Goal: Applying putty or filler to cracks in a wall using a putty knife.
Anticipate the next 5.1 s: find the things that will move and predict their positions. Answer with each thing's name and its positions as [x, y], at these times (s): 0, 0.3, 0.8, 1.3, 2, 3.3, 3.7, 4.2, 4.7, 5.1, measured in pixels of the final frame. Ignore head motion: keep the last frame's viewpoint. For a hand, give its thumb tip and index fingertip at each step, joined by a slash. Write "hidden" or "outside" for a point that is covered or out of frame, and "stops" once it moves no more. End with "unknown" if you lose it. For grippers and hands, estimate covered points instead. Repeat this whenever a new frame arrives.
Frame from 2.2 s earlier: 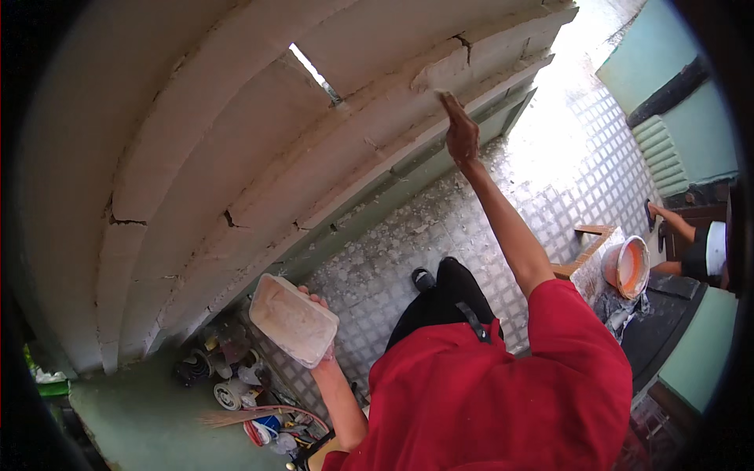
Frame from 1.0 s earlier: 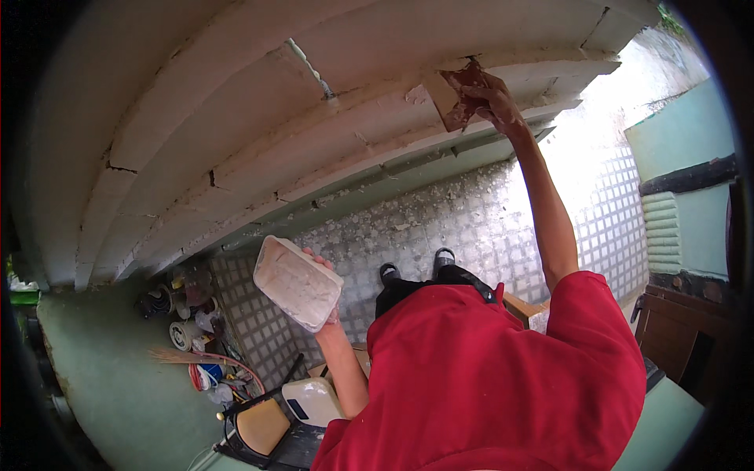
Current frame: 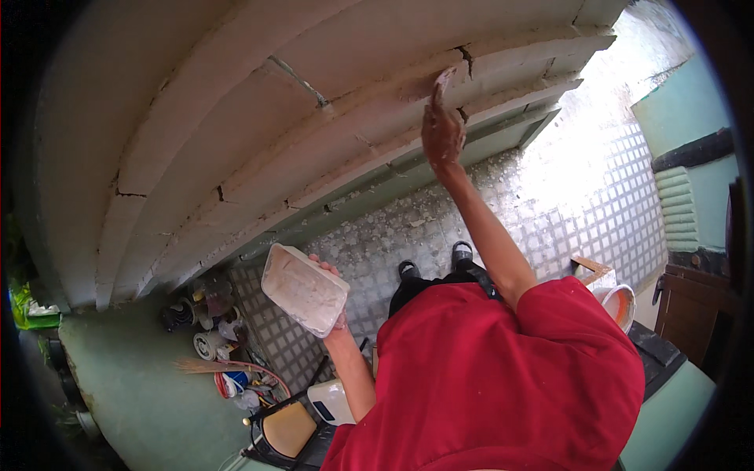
white plastic putty tub: [305, 290] [300, 284] [299, 284] [290, 304] [285, 293] [274, 299] [281, 300] [287, 291] [298, 284] [313, 295]
red flat putty scraper: [442, 85] [408, 100] [412, 102] [413, 102] [458, 87] [469, 95] [458, 81] [464, 78] [423, 99] [371, 118]
left hand: [285, 291]/[294, 259] [281, 285]/[291, 252] [281, 286]/[291, 253] [271, 305]/[281, 273] [265, 295]/[275, 262] [257, 298]/[268, 267] [262, 299]/[273, 266] [265, 291]/[278, 258] [277, 286]/[289, 253] [292, 300]/[303, 265]
right hand: [429, 111]/[435, 84] [408, 132]/[408, 102] [413, 131]/[411, 106] [412, 133]/[409, 108] [462, 112]/[464, 99] [473, 116]/[467, 90] [446, 105]/[455, 82] [460, 106]/[461, 88] [426, 131]/[420, 103] [379, 145]/[371, 117]

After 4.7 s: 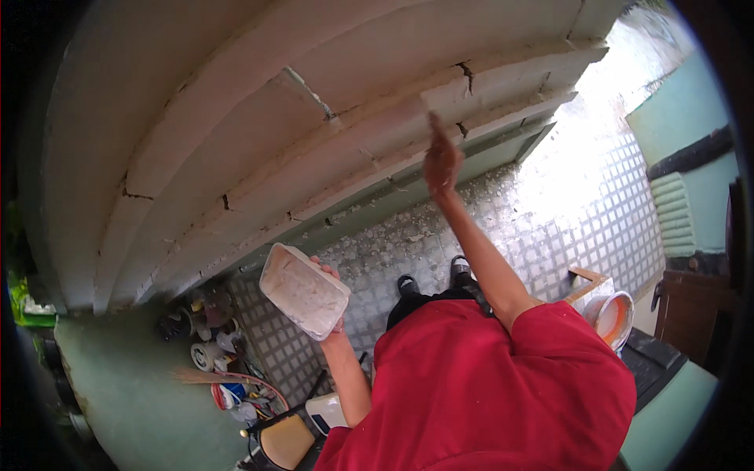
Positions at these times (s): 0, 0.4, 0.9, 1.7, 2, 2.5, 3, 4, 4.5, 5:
white plastic putty tub: [304, 291] [319, 302] [360, 267] [411, 240] [429, 233] [434, 232] [435, 239] [401, 264] [397, 259] [394, 255]
red flat putty scraper: [429, 112] [378, 129] [426, 176] [501, 90] [490, 74] [476, 84] [489, 92] [480, 86] [525, 68] [468, 83]
left hand: [284, 292]/[296, 260] [298, 307]/[309, 273] [331, 279]/[350, 244] [376, 250]/[409, 214] [403, 243]/[419, 209] [409, 242]/[423, 210] [408, 247]/[426, 212] [376, 274]/[389, 238] unknown
right hand: [431, 143]/[425, 115] [386, 156]/[379, 128] [437, 180]/[430, 175] [518, 92]/[510, 90] [494, 70]/[490, 74] [486, 75]/[478, 73] [498, 86]/[496, 87] [484, 107]/[480, 87] [524, 88]/[533, 70] [470, 116]/[468, 87]

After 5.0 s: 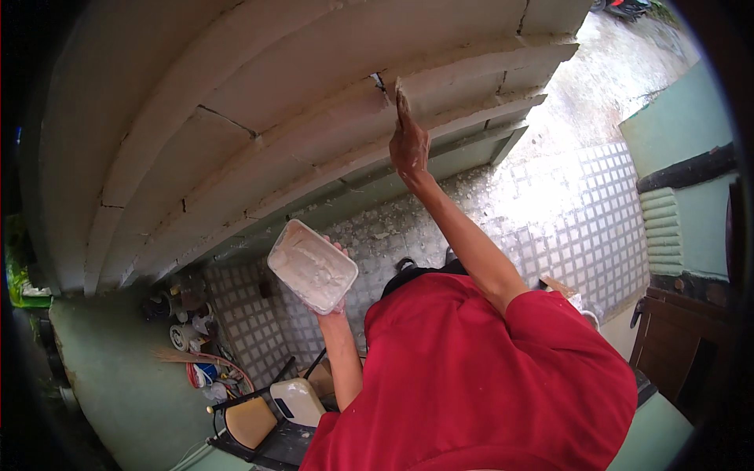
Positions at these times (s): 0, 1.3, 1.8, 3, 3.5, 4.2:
white plastic putty tub: [312, 266] [303, 280] [299, 281] [303, 267] [300, 264] [289, 257]
red flat putty scraper: [401, 93] [419, 101] [465, 72] [446, 69] [468, 79] [477, 105]
left hand: [288, 273]/[304, 242] [282, 288]/[294, 257] [278, 285]/[291, 256] [279, 275]/[292, 242] [276, 268]/[291, 238] [267, 260]/[285, 232]
right hand: [402, 127]/[399, 97] [412, 122]/[407, 102] [466, 95]/[468, 81] [455, 101]/[450, 72] [480, 68]/[479, 61] [489, 107]/[487, 96]

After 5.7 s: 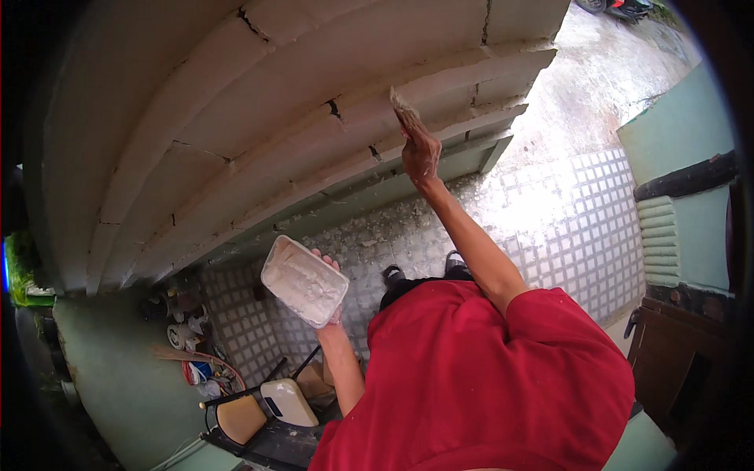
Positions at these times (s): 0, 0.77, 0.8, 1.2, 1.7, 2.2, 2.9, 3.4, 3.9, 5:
white plastic putty tub: [304, 280] [288, 281] [288, 281] [290, 279] [294, 283] [311, 271] [326, 258] [332, 276] [326, 283] [323, 277]
red flat putty scraper: [402, 105] [447, 94] [452, 92] [406, 127] [453, 119] [464, 86] [450, 84] [472, 98] [488, 78] [481, 67]
left hand: [285, 283]/[297, 253] [269, 284]/[281, 254] [269, 285]/[281, 254] [270, 281]/[282, 249] [276, 286]/[285, 255] [292, 272]/[303, 241] [306, 257]/[322, 226] [312, 278]/[327, 245] [305, 286]/[321, 253] [302, 280]/[312, 247]
right hand: [412, 133]/[400, 110] [440, 124]/[434, 105] [447, 120]/[443, 100] [410, 143]/[396, 126] [468, 121]/[465, 121] [475, 77]/[467, 87] [460, 71]/[460, 80] [479, 87]/[476, 92] [491, 92]/[496, 76] [480, 93]/[480, 69]

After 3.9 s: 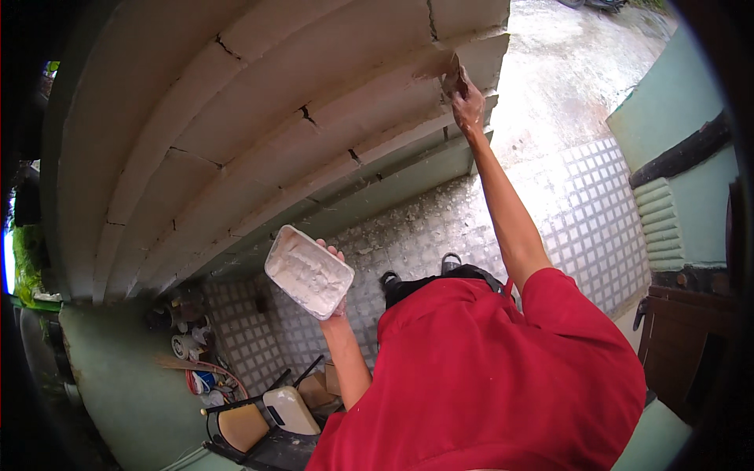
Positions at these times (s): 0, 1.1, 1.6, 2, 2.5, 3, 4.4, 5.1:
white plastic putty tub: [309, 272] [306, 267] [306, 257] [306, 251] [304, 261] [303, 263] [311, 261] [314, 263]
red flat putty scraper: [452, 75] [444, 65] [463, 63] [398, 96] [432, 82] [432, 107] [493, 69] [448, 83]
left hand: [290, 275]/[304, 245] [287, 270]/[297, 240] [287, 260]/[298, 229] [288, 253]/[301, 223] [286, 264]/[299, 233] [283, 264]/[294, 234] [293, 261]/[305, 233] [296, 265]/[308, 236]
right hand: [456, 88]/[460, 73] [446, 90]/[444, 68] [462, 93]/[459, 63] [413, 120]/[401, 93] [442, 103]/[433, 75] [439, 107]/[440, 107] [498, 76]/[499, 72] [454, 100]/[453, 81]

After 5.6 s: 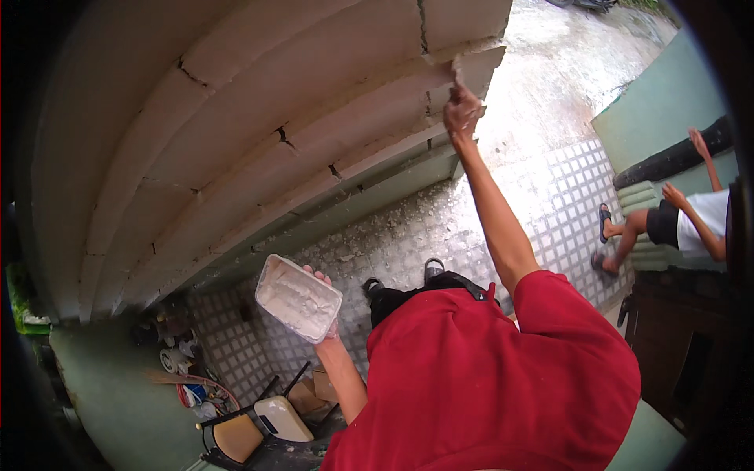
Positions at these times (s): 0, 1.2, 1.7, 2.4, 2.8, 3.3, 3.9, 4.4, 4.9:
red flat putty scraper: [457, 72] [446, 86] [488, 89] [498, 80] [448, 84] [498, 82] [478, 59] [481, 91] [499, 66]
left hand: [281, 301]/[289, 270] [283, 291]/[298, 259] [280, 291]/[295, 258] [280, 289]/[293, 256] [278, 288]/[292, 256] [278, 290]/[291, 258] [277, 286]/[291, 255] [278, 296]/[290, 265] unknown
right hand: [456, 95]/[453, 72] [453, 103]/[448, 76] [507, 84]/[501, 94] [499, 87]/[502, 75] [460, 108]/[452, 81] [520, 76]/[515, 88] [492, 49]/[496, 55] [484, 75]/[479, 78] [502, 74]/[505, 58]

